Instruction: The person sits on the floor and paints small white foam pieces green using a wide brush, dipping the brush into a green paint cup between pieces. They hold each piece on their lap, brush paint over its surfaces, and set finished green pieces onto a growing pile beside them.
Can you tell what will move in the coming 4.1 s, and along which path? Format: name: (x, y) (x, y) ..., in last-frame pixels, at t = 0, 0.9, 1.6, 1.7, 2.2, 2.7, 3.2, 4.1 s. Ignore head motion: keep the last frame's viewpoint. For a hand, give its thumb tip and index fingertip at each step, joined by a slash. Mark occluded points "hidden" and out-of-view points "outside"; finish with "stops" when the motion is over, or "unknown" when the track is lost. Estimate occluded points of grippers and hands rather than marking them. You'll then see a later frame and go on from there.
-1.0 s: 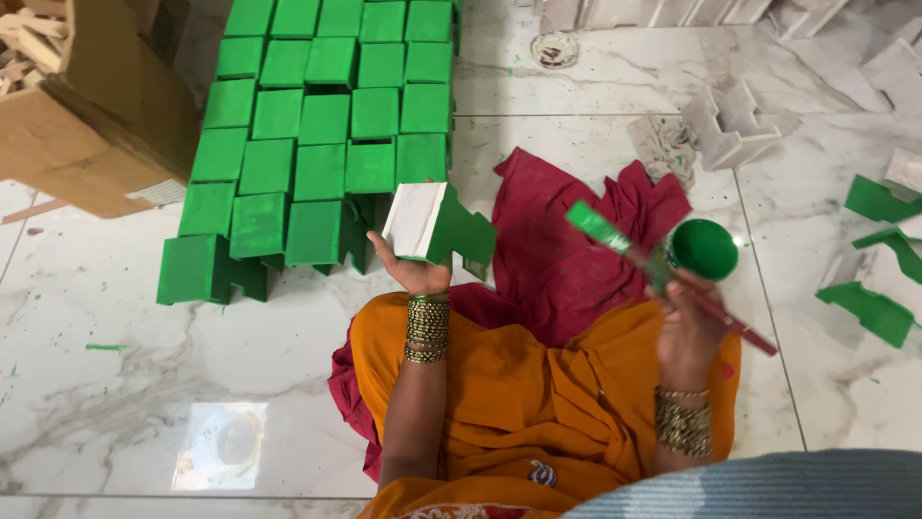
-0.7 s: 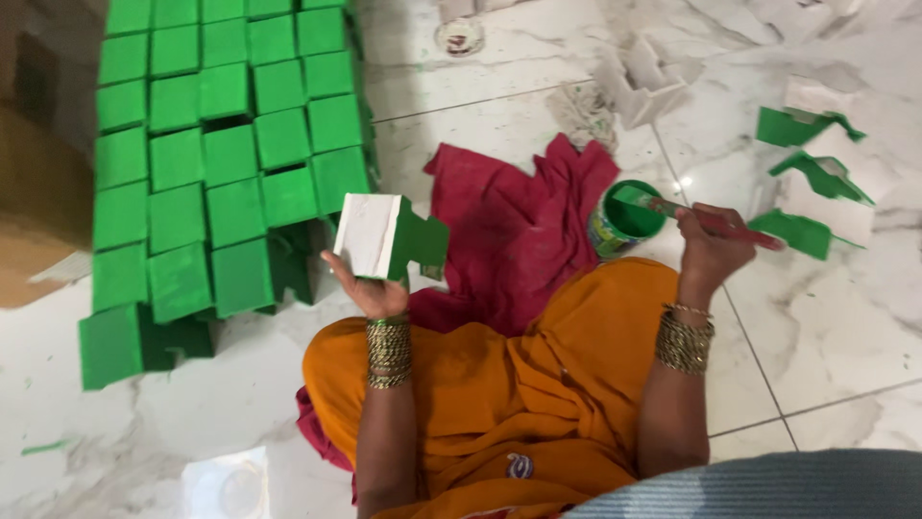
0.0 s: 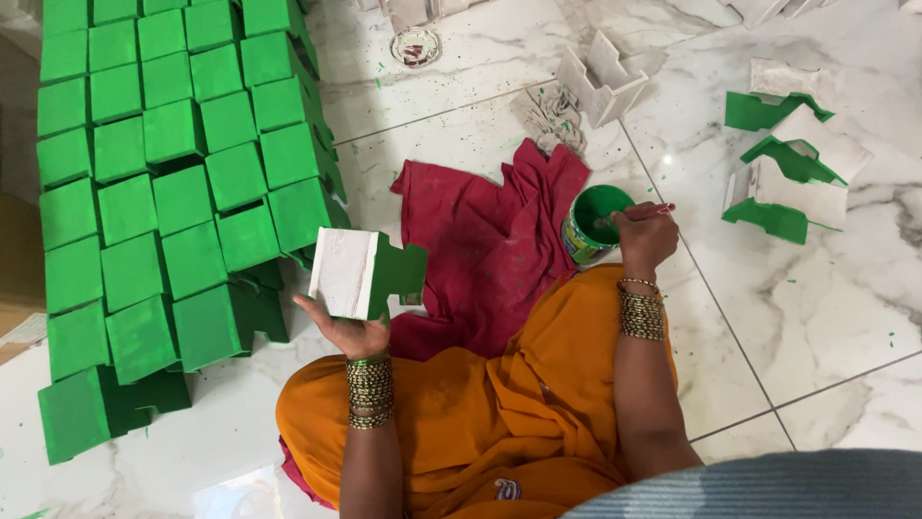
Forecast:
partly painted green and white foam piece: (366, 274) (357, 279) (357, 279) (358, 278) (360, 277) (340, 277) stops
red-handled paintbrush: (635, 215) (736, 260) (735, 266) (750, 269) (737, 271) (546, 267) (499, 278) (507, 280)
left hand: (296, 301)/(330, 260) (293, 310)/(318, 267) (294, 310)/(319, 268) (294, 309)/(318, 268) (283, 310)/(311, 267) (262, 321)/(290, 269) stops
right hand: (615, 211)/(628, 209) (727, 254)/(743, 250) (731, 257)/(744, 255) (741, 260)/(755, 257) (724, 284)/(738, 270) (559, 270)/(569, 257) (516, 281)/(521, 266) (521, 282)/(528, 269)

